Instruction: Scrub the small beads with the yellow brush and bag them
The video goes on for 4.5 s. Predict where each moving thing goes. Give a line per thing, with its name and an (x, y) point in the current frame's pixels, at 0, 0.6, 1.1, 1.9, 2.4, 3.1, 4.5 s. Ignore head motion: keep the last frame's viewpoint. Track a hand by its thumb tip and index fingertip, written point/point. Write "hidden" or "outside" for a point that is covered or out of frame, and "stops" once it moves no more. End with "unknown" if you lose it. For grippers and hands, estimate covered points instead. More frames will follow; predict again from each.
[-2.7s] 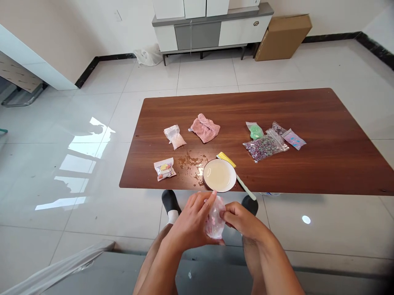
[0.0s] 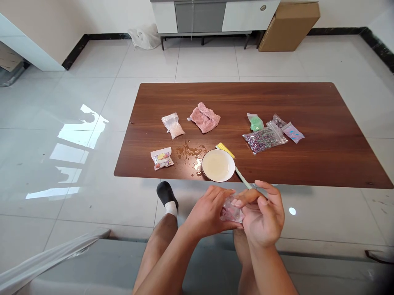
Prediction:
small clear pink-patterned bag: (231, 210) (230, 207) (215, 194) (193, 160) (196, 158) stops
yellow brush with pale green handle: (236, 168) (236, 168) (236, 168) (241, 165) (253, 163) (248, 160) (246, 164)
left hand: (248, 234)/(237, 196) (245, 225)/(233, 193) (226, 211)/(212, 173) (196, 170)/(188, 149) (208, 171)/(212, 163) (219, 170)/(222, 168) (232, 181)/(223, 177)
right hand: (261, 197)/(257, 184) (243, 198)/(255, 181) (245, 186)/(243, 176) (247, 177)/(243, 176) (251, 173)/(255, 185) (247, 169)/(241, 179) (243, 173)/(239, 182)

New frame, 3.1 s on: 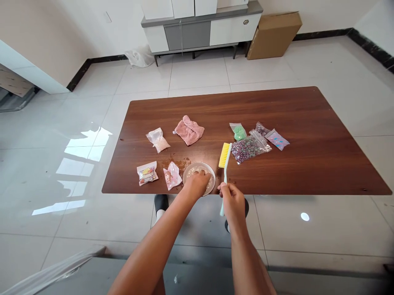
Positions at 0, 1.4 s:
left hand: (202, 182)/(207, 180) (214, 195)/(207, 190)

